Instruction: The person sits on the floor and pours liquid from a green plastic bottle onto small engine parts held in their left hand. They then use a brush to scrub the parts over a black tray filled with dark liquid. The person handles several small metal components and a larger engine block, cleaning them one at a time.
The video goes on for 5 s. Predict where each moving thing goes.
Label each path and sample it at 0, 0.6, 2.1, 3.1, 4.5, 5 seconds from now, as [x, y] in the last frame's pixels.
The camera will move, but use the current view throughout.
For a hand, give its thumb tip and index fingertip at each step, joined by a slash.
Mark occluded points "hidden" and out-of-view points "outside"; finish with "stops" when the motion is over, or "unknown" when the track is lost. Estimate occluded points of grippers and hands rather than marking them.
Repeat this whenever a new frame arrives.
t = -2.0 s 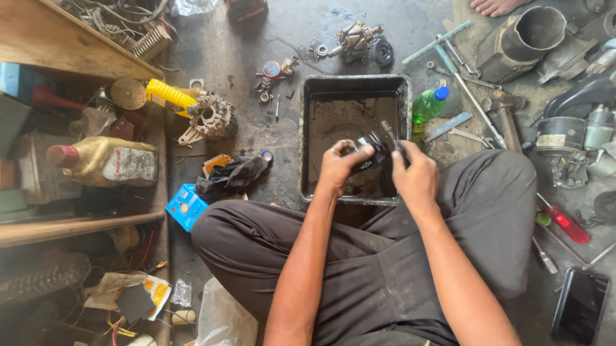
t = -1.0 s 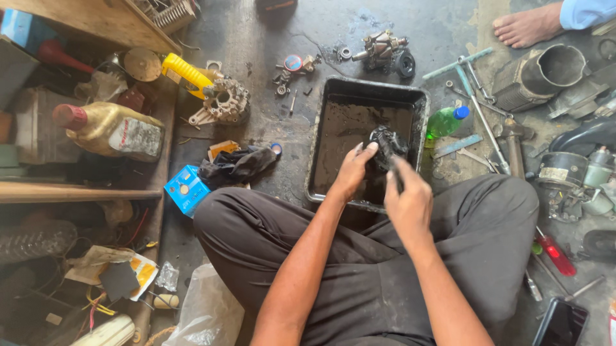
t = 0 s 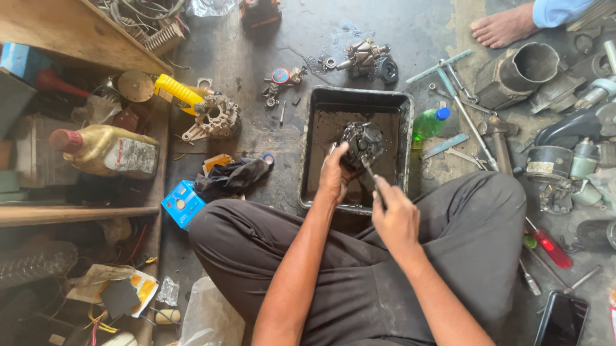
round black alternator housing: [362, 144] [362, 147] [347, 149] [350, 162] [345, 159] [345, 149]
small scrubbing brush: [372, 180] [373, 178] [360, 178] [344, 190] [372, 184] [367, 188]
left hand: [346, 141]/[355, 140] [346, 141]/[351, 140] [324, 134]/[334, 132] [321, 142]/[338, 142] [335, 144]/[338, 143] [357, 146]/[354, 144]
right hand: [379, 187]/[379, 170] [379, 186]/[378, 169] [363, 193]/[362, 175] [350, 202]/[347, 185] [372, 191]/[373, 174] [368, 193]/[370, 174]

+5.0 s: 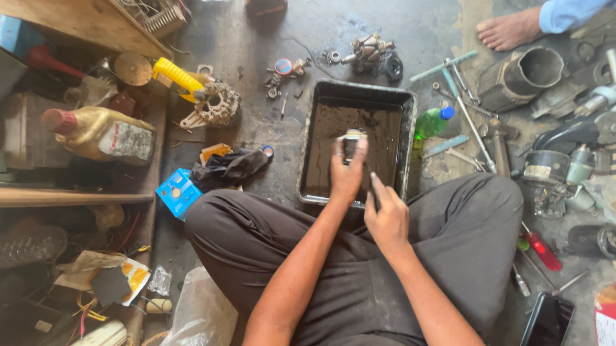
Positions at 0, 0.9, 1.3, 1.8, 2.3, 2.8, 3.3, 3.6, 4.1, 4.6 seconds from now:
round black alternator housing: [352, 147] [360, 153] [343, 147] [341, 147] [342, 148] [346, 147] [341, 151] [340, 148] [352, 145] [362, 146]
small scrubbing brush: [372, 186] [398, 169] [375, 182] [366, 184] [371, 183] [360, 186] [357, 193] [360, 193] [378, 183] [378, 164]
left hand: [364, 144]/[361, 142] [371, 149]/[367, 143] [338, 138]/[343, 132] [346, 142]/[345, 137] [345, 144]/[341, 138] [344, 141]/[342, 136] [333, 142]/[342, 140] [331, 138]/[339, 133] [344, 141]/[348, 136] [366, 154]/[360, 140]
right hand: [373, 192]/[376, 173] [395, 176]/[399, 158] [375, 193]/[376, 177] [369, 192]/[371, 174] [371, 192]/[374, 175] [362, 199]/[363, 182] [359, 197]/[359, 180] [365, 202]/[366, 184] [375, 184]/[378, 172] [375, 172]/[379, 161]

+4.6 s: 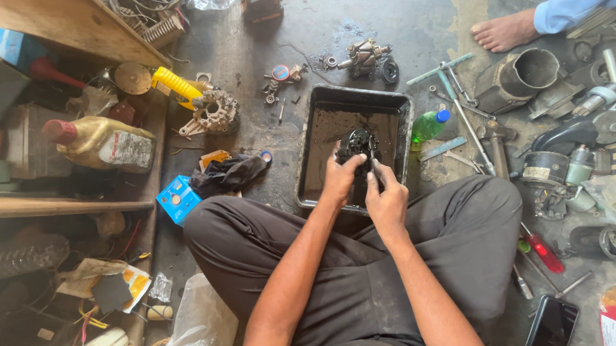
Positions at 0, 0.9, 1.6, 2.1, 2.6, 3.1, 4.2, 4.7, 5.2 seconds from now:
round black alternator housing: [358, 149] [378, 159] [350, 151] [329, 142] [352, 147] [369, 160] [372, 165] stops
small scrubbing brush: [374, 167] [408, 187] [374, 183] [356, 185] [376, 180] [396, 207] [388, 204] [393, 189] [386, 201]
left hand: [362, 157]/[356, 143] [376, 169]/[369, 131] [329, 133]/[351, 117] [307, 128]/[322, 118] [347, 143]/[360, 123] [368, 159]/[380, 140] [358, 159]/[381, 138] [365, 152]/[377, 141] [370, 160]/[382, 143]
right hand: [372, 175]/[376, 164] [403, 173]/[401, 168] [371, 189]/[376, 178] [360, 193]/[360, 184] [379, 186]/[379, 174] [391, 192]/[382, 187] [393, 199]/[385, 198] [394, 195]/[390, 182] [381, 199]/[383, 190]

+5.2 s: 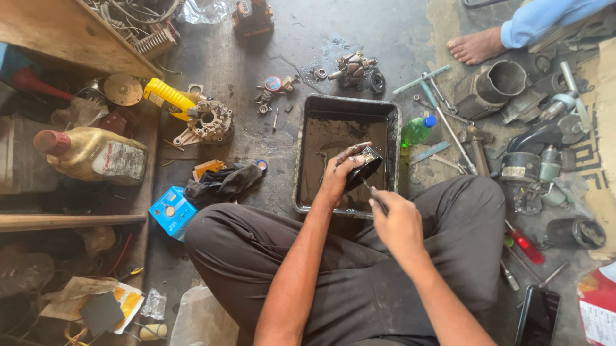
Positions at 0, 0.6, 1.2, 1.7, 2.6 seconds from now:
round black alternator housing: [363, 167] [365, 169] [346, 158] [337, 153] [355, 165]
small scrubbing brush: [376, 198] [382, 194] [385, 188] [362, 194] [363, 178]
left hand: [358, 160]/[369, 144] [359, 158]/[372, 145] [323, 140]/[340, 135] [303, 137]/[338, 116] [334, 142]/[363, 133]
right hand: [371, 196]/[373, 188] [382, 199]/[377, 186] [392, 196]/[387, 183] [366, 198]/[363, 188] [368, 190]/[364, 179]

